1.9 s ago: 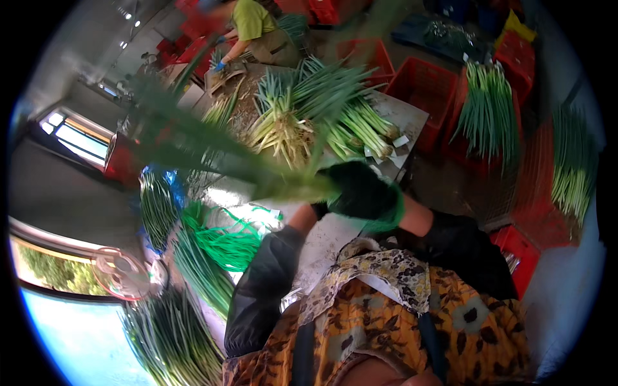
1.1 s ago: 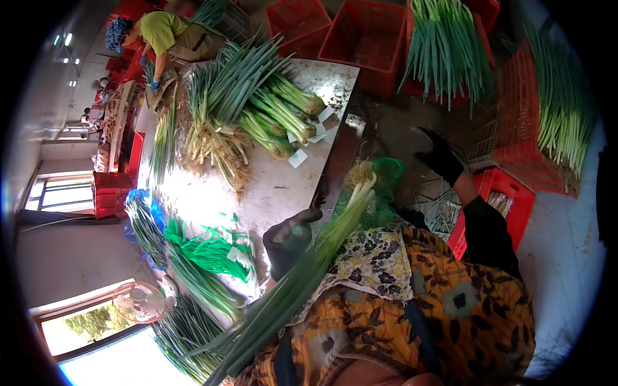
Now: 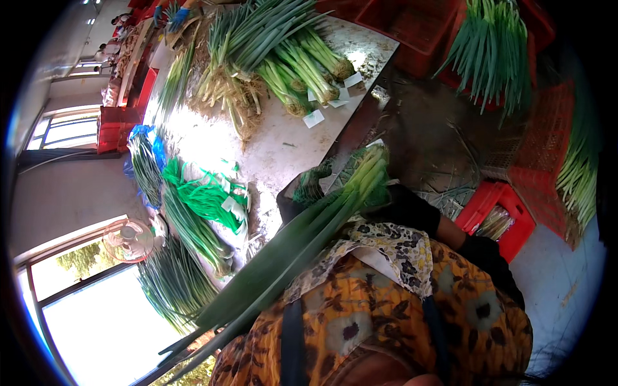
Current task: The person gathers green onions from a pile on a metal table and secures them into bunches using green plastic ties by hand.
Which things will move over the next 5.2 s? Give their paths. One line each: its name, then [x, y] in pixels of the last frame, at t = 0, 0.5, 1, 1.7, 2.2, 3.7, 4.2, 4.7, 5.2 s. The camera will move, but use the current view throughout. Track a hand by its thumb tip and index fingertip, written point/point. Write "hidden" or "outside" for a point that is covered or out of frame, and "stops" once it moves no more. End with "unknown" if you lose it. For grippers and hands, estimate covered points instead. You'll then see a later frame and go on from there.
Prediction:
green onion bunch: [295, 246] [343, 173] [243, 154] [177, 133] [158, 185] [193, 234] stops
green mesh sleeve: [362, 181] [352, 173] [259, 181] [188, 142] [162, 208] hidden hidden hidden hidden
green mesh sleeve: hidden hidden hidden hidden hidden [250, 187] [253, 164] [264, 201] [286, 182]
left hand: [327, 186]/[325, 173] [325, 167]/[326, 159] [194, 170]/[204, 159] [145, 149]/[142, 141] [174, 204]/[161, 202] [185, 169]/[184, 173] [197, 155]/[203, 147] [244, 165]/[260, 158] [282, 185]/[298, 184]
right hand: [369, 210]/[365, 193] [367, 194]/[364, 182] [273, 180]/[268, 165] [236, 164]/[215, 123] [143, 196]/[142, 193] [342, 162]/[339, 155] [342, 177]/[341, 168] [396, 204]/[400, 185] [293, 167]/[290, 159]

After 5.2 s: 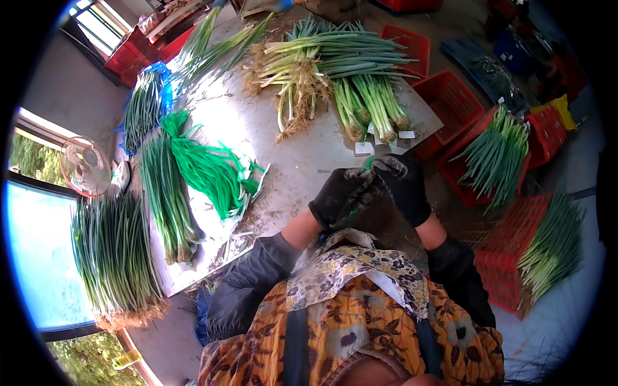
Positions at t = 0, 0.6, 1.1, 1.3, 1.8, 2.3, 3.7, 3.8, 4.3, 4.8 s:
green mesh sleeve: [365, 179] [400, 190] [409, 181] [413, 178] [398, 176] [388, 194] [406, 169] [422, 170] [402, 175] [345, 166]
left hand: [369, 177]/[374, 185] [397, 201]/[406, 194] [407, 160]/[401, 156] [402, 176]/[394, 174] [349, 157]/[354, 152] [364, 161]/[371, 156] [374, 137]/[382, 134] [391, 157]/[403, 153] [366, 166]/[376, 162] [299, 144]/[306, 151]
right hand: [379, 168]/[377, 161] [400, 205]/[397, 173] [413, 179]/[406, 176] [413, 176]/[408, 168] [437, 173]/[430, 175] [418, 189]/[415, 175] [443, 185]/[440, 183] [446, 172]/[443, 170] [432, 165]/[429, 162] [395, 155]/[390, 151]

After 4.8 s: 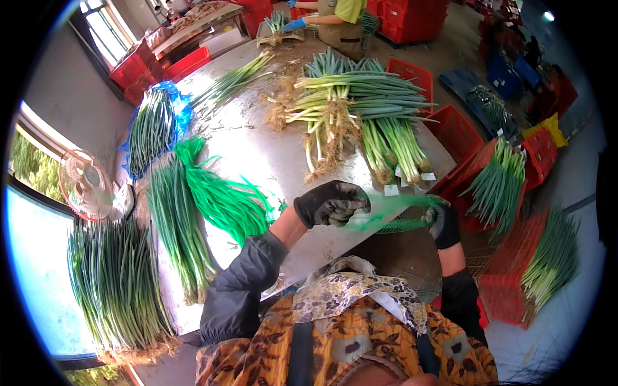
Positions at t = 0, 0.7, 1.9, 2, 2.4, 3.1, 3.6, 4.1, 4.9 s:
green mesh sleeve: [391, 212] [334, 176] [312, 98] [318, 96] [338, 126] [350, 200] [386, 248] [424, 265] [430, 242]
green onion bunch: hidden [340, 78] [337, 73] [337, 69] [358, 86] [264, 225] [285, 282] [361, 292] [424, 262]
left hand: [355, 193]/[360, 200] [332, 154]/[333, 152] [295, 93]/[306, 91] [300, 96]/[309, 89] [310, 138]/[311, 133] [322, 168]/[328, 171] [342, 243]/[368, 235] [408, 253]/[427, 248] [426, 222]/[428, 219]
right hand: [430, 200]/[425, 196] [288, 190]/[280, 195] [313, 84]/[307, 83] [315, 86]/[310, 84] [329, 109]/[329, 105] [322, 212]/[322, 210] [389, 254]/[388, 239] [433, 247]/[424, 251] [424, 260]/[419, 259]

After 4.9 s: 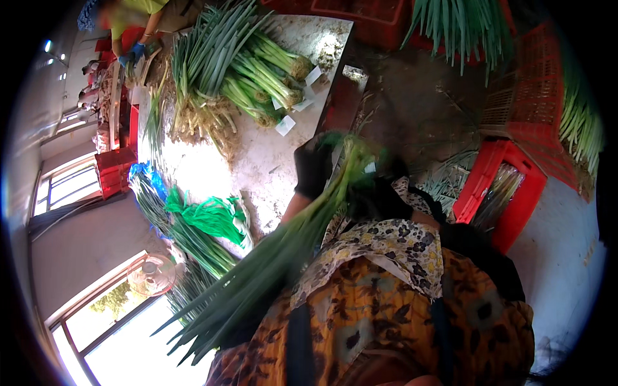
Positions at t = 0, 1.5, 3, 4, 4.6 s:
green mesh sleeve: [352, 164] [115, 233] [169, 209] [195, 281] hidden
green onion bunch: [288, 243] [96, 222] [154, 181] [197, 262] [214, 261]
left hand: [329, 146]/[333, 139] [47, 197]/[46, 173] [187, 239]/[161, 218] [207, 280]/[196, 285] [200, 249]/[193, 248]

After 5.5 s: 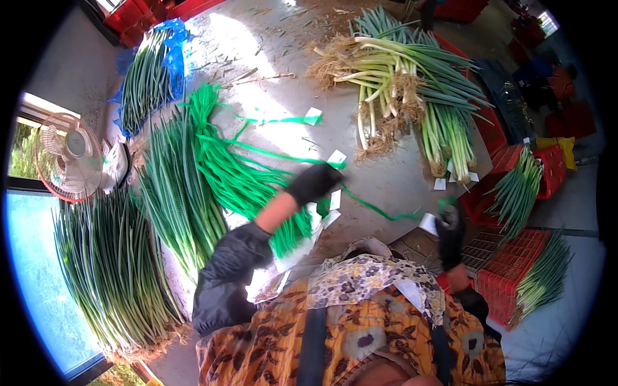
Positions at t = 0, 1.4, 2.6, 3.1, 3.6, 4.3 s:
green mesh sleeve: [381, 210] [420, 233] [486, 230] [484, 246] [475, 243] [459, 247]
left hand: [329, 174]/[331, 170] [463, 207]/[463, 203] [491, 205]/[489, 208] [487, 223]/[487, 217] [473, 237]/[470, 235] [462, 245]/[456, 238]
right hand: [437, 221]/[438, 216] [441, 293]/[442, 291] [467, 260]/[464, 255] [490, 242]/[486, 237] [473, 237]/[474, 230] [466, 233]/[464, 234]

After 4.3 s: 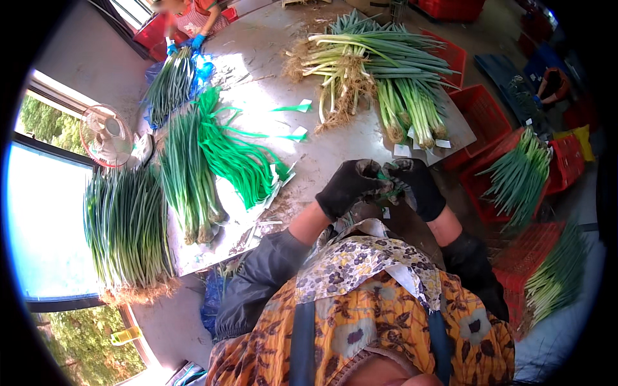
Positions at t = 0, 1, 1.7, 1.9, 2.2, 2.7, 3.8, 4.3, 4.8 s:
green mesh sleeve: [385, 183] [379, 193] [376, 171] [391, 169] [382, 164] [366, 166] [322, 126] [322, 94] [318, 60]
left hand: [383, 177]/[383, 175] [363, 156]/[366, 155] [357, 160]/[362, 159] [359, 141]/[368, 139] [357, 153]/[359, 146] [325, 145]/[338, 143] [272, 101]/[281, 104] [327, 90]/[331, 86] [288, 45]/[291, 38]
right hand: [390, 167]/[391, 170] [397, 178]/[392, 168] [418, 165]/[411, 164] [406, 176]/[410, 172] [416, 161]/[409, 158] [404, 148]/[393, 146] [375, 117]/[358, 113] [281, 81]/[268, 85] [330, 54]/[328, 51]

